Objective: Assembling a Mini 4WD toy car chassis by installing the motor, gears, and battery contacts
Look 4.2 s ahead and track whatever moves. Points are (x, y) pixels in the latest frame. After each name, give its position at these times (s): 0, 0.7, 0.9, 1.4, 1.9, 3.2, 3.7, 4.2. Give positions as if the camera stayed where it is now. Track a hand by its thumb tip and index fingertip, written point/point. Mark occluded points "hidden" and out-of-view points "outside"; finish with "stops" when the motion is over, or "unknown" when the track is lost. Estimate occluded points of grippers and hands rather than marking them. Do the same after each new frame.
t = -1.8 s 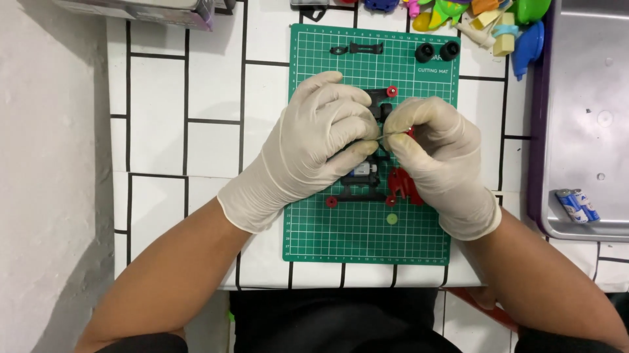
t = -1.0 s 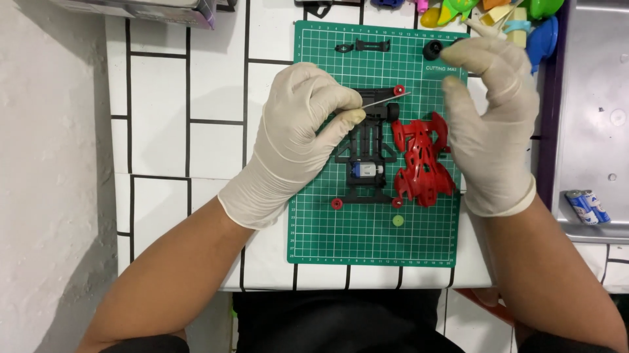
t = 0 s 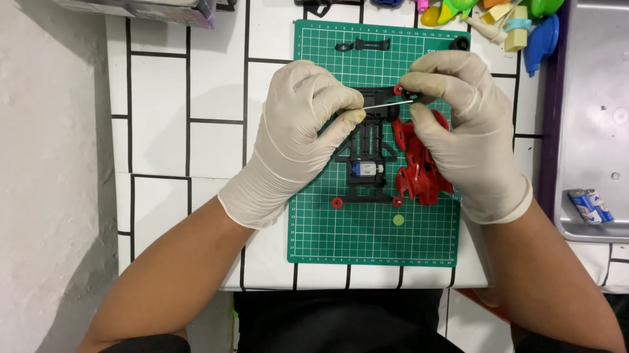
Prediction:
black toy car chassis with motor: (368, 147) (368, 147) (368, 147) (368, 147) (368, 147) (364, 145) (357, 148) (354, 151)
thin metal axle: (383, 105) (382, 106) (380, 106) (377, 105) (375, 113) (411, 108) (445, 188) (442, 197)
black toy wheel: (413, 94) (412, 100) (413, 101) (411, 103) (413, 107) (450, 105) (473, 204) (469, 219)
left hand: (365, 102)/(358, 107) (360, 100)/(357, 106) (359, 99)/(356, 104) (349, 98)/(349, 109) (350, 97)/(349, 116) (360, 134)/(368, 95) (356, 143)/(356, 102) (351, 152)/(339, 110)
right hand: (416, 97)/(408, 82) (409, 109)/(408, 85) (405, 111)/(412, 82) (403, 115)/(413, 90) (400, 121)/(413, 95) (444, 110)/(435, 78) (488, 202)/(460, 183) (482, 218)/(454, 194)

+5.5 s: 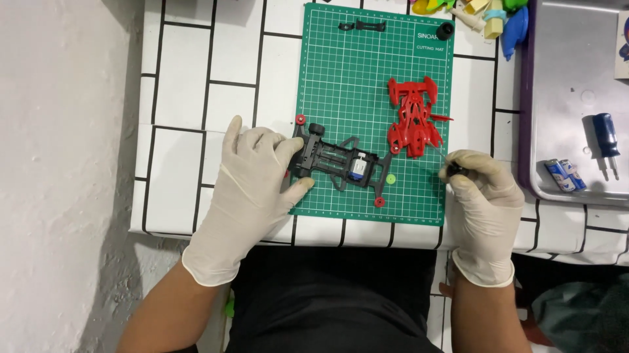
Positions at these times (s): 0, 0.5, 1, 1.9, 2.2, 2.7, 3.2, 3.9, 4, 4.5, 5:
black toy car chassis with motor: (339, 162) (342, 165) (329, 178) (332, 155) (331, 155) (332, 156) (333, 155) (334, 160) (334, 161) (334, 161) (338, 156)
thin metal axle: hidden (415, 183) (420, 180) (377, 181) (374, 178) (368, 177) (363, 175) (363, 173) (363, 172) (363, 170) (364, 165)
black toy wheel: (454, 171) (432, 195) (441, 194) (394, 201) (387, 198) (373, 195) (363, 194) (363, 194) (363, 194) (365, 191) (370, 182)
small red guide roller: (395, 149) (395, 150) (382, 154) (388, 168) stops
left hand: (312, 182)/(297, 144) (330, 188)/(335, 134) (323, 194)/(324, 158) (333, 170)/(319, 138) (332, 170)/(320, 138) (331, 172)/(320, 139) (331, 174)/(322, 134) (385, 160)/(388, 166) (388, 151)/(389, 159) (365, 125)/(362, 132) (362, 127)/(357, 136)
right hand: (454, 182)/(464, 164) (427, 206)/(438, 182) (439, 204)/(447, 184) (389, 206)/(400, 193) (382, 203)/(394, 191) (379, 192)/(383, 184) (394, 181)/(396, 169) (389, 175)/(393, 175) (400, 171)/(398, 156) (365, 191)/(369, 180) (375, 180)/(373, 172)

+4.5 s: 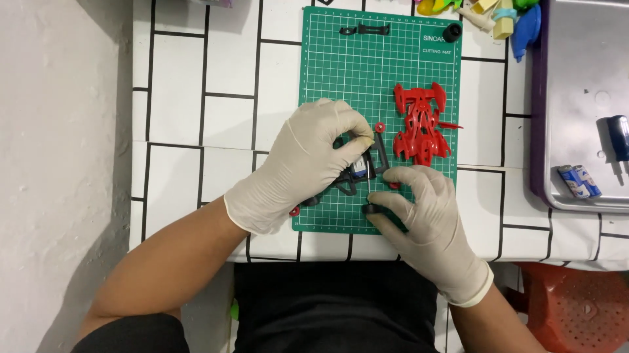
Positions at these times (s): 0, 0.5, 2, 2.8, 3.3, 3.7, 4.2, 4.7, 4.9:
black toy car chassis with motor: (342, 176) (342, 173) (345, 172) (340, 169) (332, 157) (333, 150) (337, 150) stops
thin metal axle: (369, 183) (369, 177) (370, 168) (367, 164) (365, 144) (368, 133) stops
black toy wheel: (371, 208) (376, 198) (379, 190) (379, 188) (383, 170) (389, 157) stops
small light green gear: hidden hidden (361, 144) (358, 140) (351, 122) (348, 112) (353, 114) stops
small red guide roller: (394, 184) (394, 182) hidden (397, 174) (400, 149) (405, 134) stops
left hand: (370, 139)/(367, 146) (366, 140)/(361, 149) (357, 140)/(353, 154) (355, 143)/(355, 142) (347, 120)/(347, 120) (344, 108)/(345, 107) (351, 112)/(354, 112) stops
right hand: (371, 206)/(375, 196) (380, 193)/(380, 187) (381, 188)/(384, 175) (368, 195)/(392, 182) (371, 179)/(390, 165) (375, 167)/(391, 152) stops

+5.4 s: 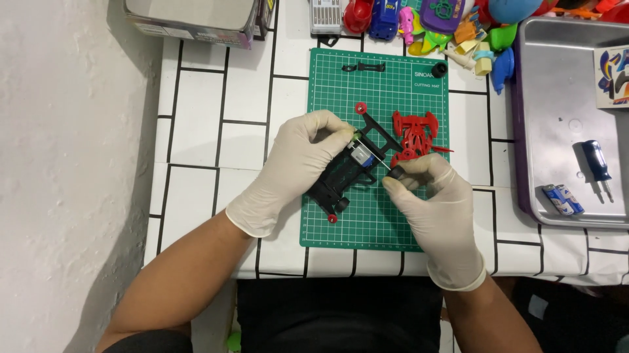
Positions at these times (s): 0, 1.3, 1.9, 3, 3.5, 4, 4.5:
black toy car chassis with motor: (346, 168) (360, 133) (358, 135) (359, 138) (363, 131) (362, 132) (361, 138)
thin metal axle: (374, 155) (374, 104) (371, 111) (372, 116) (379, 112) (376, 112) (378, 120)
black toy wheel: (396, 173) (405, 106) (400, 113) (400, 116) (407, 109) (402, 109) (404, 117)
small light green gear: (356, 136) (349, 105) hidden (351, 115) (356, 108) (352, 111) hidden
small red guide roller: (408, 154) (404, 82) (399, 89) (401, 95) (410, 87) (405, 88) (406, 97)
left hand: (358, 135)/(358, 137) (353, 97)/(349, 89) (350, 103)/(346, 96) (352, 110)/(348, 101) (356, 111)/(352, 86) (363, 109)/(364, 95) (357, 112)/(360, 102)
right hand: (382, 181)/(396, 169) (399, 116)/(404, 91) (392, 124)/(397, 99) (391, 125)/(394, 107) (399, 120)/(403, 99) (393, 119)/(400, 96) (401, 127)/(405, 110)

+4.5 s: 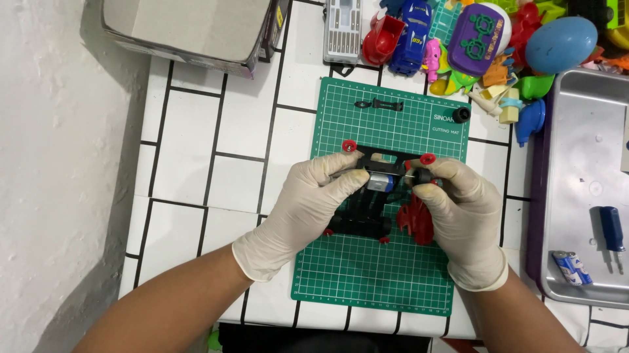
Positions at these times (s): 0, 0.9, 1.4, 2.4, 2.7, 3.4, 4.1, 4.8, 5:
black toy car chassis with motor: (371, 196) (370, 197) (374, 205) (368, 214) (376, 226) (343, 157) (292, 143) (307, 152) (312, 150)
thin metal axle: (391, 175) (391, 176) (388, 184) (393, 195) (404, 207) (383, 185) (321, 174) (331, 186) (334, 186)
black toy wheel: (422, 176) (419, 182) (414, 189) (413, 209) (421, 226) (365, 215) (294, 194) (304, 201) (306, 201)
small light green gear: hidden hidden (369, 179) (380, 184) (393, 198) (392, 172) (335, 165) (346, 178) (347, 180)
small red guide roller: (428, 159) (424, 161) (431, 172) hidden hidden hidden (374, 170) stops
left hand: (370, 172)/(375, 156) (367, 169)/(374, 153) (370, 178)/(376, 162) (376, 194)/(379, 174) (380, 191)/(393, 182) (373, 191)/(386, 132) (250, 132)/(330, 134) (276, 136)/(336, 146) (280, 139)/(340, 147)
right hand: (417, 188)/(423, 168) (408, 194)/(419, 169) (403, 199)/(409, 179) (439, 179)/(427, 160) (421, 189)/(416, 184) (397, 191)/(386, 185) (448, 164)/(442, 149) (410, 191)/(415, 170) (426, 174)/(432, 162)

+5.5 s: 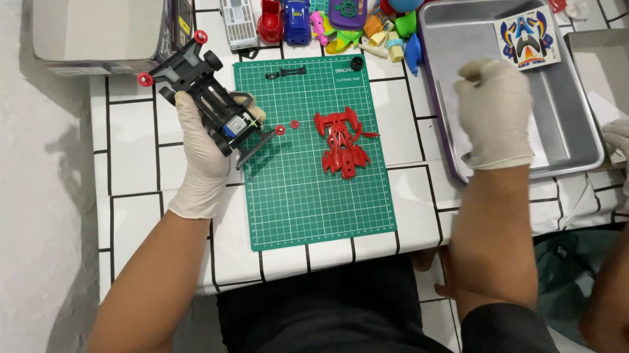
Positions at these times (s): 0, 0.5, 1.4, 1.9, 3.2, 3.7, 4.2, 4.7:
black toy car chassis with motor: (214, 104) (218, 105) (229, 99) stops
black toy wheel: (224, 148) (226, 148) (228, 142) (227, 140) (239, 146) (236, 146) (235, 145) (230, 143)
small red guide roller: (295, 125) (295, 125) (294, 123) hidden (259, 172) (259, 172) (251, 167) (243, 168)
left hand: (177, 94)/(242, 101) (186, 95)/(250, 101) (200, 86)/(249, 95) (205, 84)/(252, 93) (207, 94)/(250, 84) (203, 95)/(250, 87) (197, 91)/(257, 101) (194, 89)/(255, 97)
right hand: (466, 86)/(458, 76) (480, 91)/(477, 94) (296, 129)/(301, 127) (296, 121)/(295, 118) (259, 170)/(251, 163) (256, 174)/(252, 163) (255, 173)/(265, 159) (268, 163)/(246, 162)

